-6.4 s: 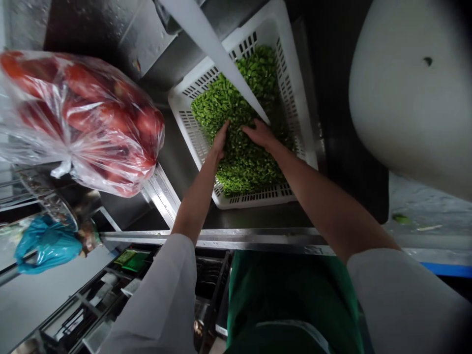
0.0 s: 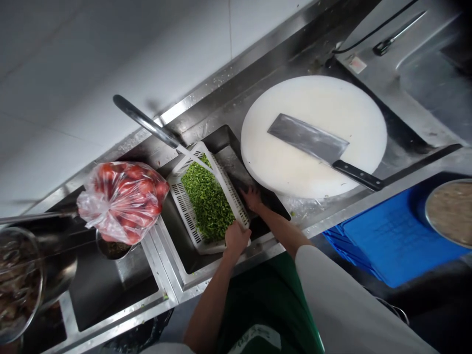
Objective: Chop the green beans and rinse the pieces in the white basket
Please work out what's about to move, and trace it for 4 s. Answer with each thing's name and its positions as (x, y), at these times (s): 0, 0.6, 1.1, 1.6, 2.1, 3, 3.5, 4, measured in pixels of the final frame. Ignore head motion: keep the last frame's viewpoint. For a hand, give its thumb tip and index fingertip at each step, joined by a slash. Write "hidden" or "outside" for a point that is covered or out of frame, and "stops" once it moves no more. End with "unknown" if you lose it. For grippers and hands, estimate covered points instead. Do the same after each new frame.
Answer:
white plastic basket: (208, 199) (212, 195) (214, 193) (213, 192) (218, 186) (218, 180) stops
chopped green beans: (207, 201) (210, 197) (214, 197) (216, 196) (221, 191) (219, 188) stops
left hand: (245, 231)/(240, 230) (251, 227)/(245, 226) (205, 224)/(199, 220) (191, 230)/(187, 226) (197, 225)/(194, 218) (217, 178)/(212, 175) (209, 185)/(203, 184) (210, 187)/(211, 188)
right hand: (249, 204)/(241, 188) (242, 187)/(239, 187) (245, 197)/(244, 195) (249, 195)/(251, 196) (255, 193)/(257, 189) (216, 179)/(217, 175) (225, 180)/(230, 174) (217, 188)/(218, 186)

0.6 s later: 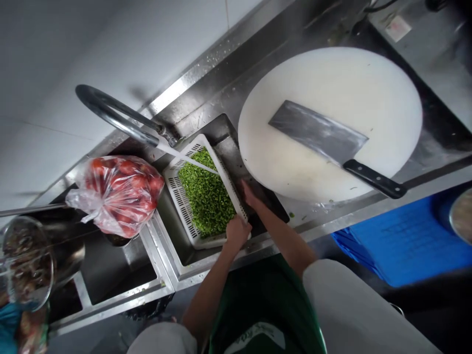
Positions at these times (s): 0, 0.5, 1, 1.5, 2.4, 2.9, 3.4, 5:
white plastic basket: (206, 193) (209, 191) (211, 189) (215, 183) (214, 177) stops
chopped green beans: (206, 194) (210, 193) (213, 191) (217, 186) (216, 183) stops
left hand: (247, 225)/(242, 224) (201, 220)/(195, 215) (188, 224)/(185, 220) (193, 221)/(191, 212) (214, 173)/(209, 170) (207, 180)/(201, 178) (207, 182)/(208, 183) (209, 171)/(203, 164)
right hand: (240, 184)/(238, 183) (243, 194)/(243, 191) (247, 191)/(250, 192) (254, 190)/(257, 185) (213, 174)/(215, 169) (223, 175)/(229, 168) (213, 183)/(216, 181) (207, 170)/(207, 166)

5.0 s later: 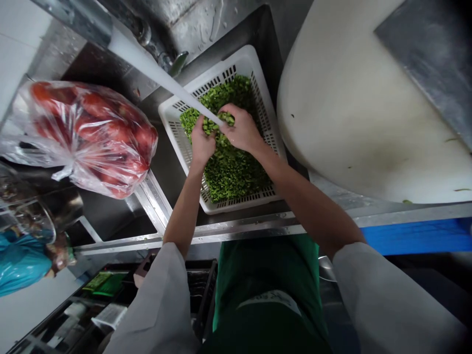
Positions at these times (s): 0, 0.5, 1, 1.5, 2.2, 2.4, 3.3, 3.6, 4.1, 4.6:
left hand: (218, 124)/(210, 112) (219, 110)/(212, 108) (222, 161)/(222, 161) (219, 146)/(214, 142) (237, 97)/(236, 92) (241, 113)/(234, 111) (226, 159)/(223, 159) (223, 161)/(222, 162) (179, 175)/(179, 180) (199, 180)/(198, 181)
right hand: (215, 122)/(215, 116) (216, 112)/(219, 107) (229, 155)/(234, 151) (220, 150)/(223, 143) (248, 169)/(243, 162) (249, 154)/(246, 150) (227, 162)/(227, 162) (224, 166)/(226, 166) (240, 160)/(236, 161) (233, 160)/(237, 167)

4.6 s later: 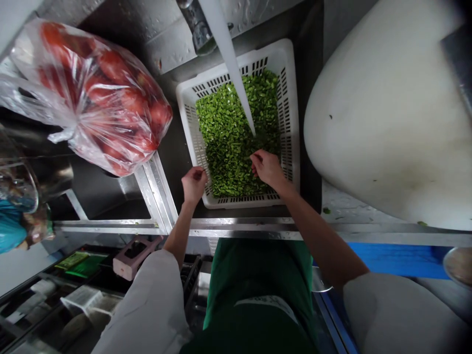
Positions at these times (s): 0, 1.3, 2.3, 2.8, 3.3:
left hand: (206, 170)/(205, 170) (260, 186)/(252, 189) (227, 161)/(237, 163) unknown
right hand: (246, 155)/(248, 163) (257, 166)/(257, 172) (236, 171)/(232, 171) (239, 170)/(235, 172) (243, 144)/(258, 134)

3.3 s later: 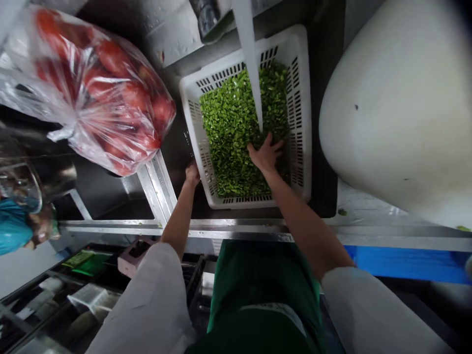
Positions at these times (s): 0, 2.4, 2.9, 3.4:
left hand: (196, 162)/(199, 159) (231, 159)/(221, 160) (244, 138)/(243, 143) (246, 99)/(239, 99)
right hand: (249, 141)/(265, 131) (267, 161)/(274, 158) (257, 128)/(249, 133) (269, 89)/(256, 102)

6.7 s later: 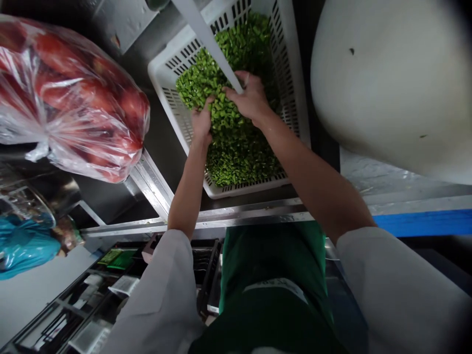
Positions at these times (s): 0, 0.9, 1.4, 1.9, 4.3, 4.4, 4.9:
right hand: (221, 87)/(225, 82) (250, 118)/(258, 113) (250, 106)/(252, 106) (215, 92)/(223, 84) (235, 93)/(237, 87) (222, 93)/(229, 71) (257, 124)/(264, 119)

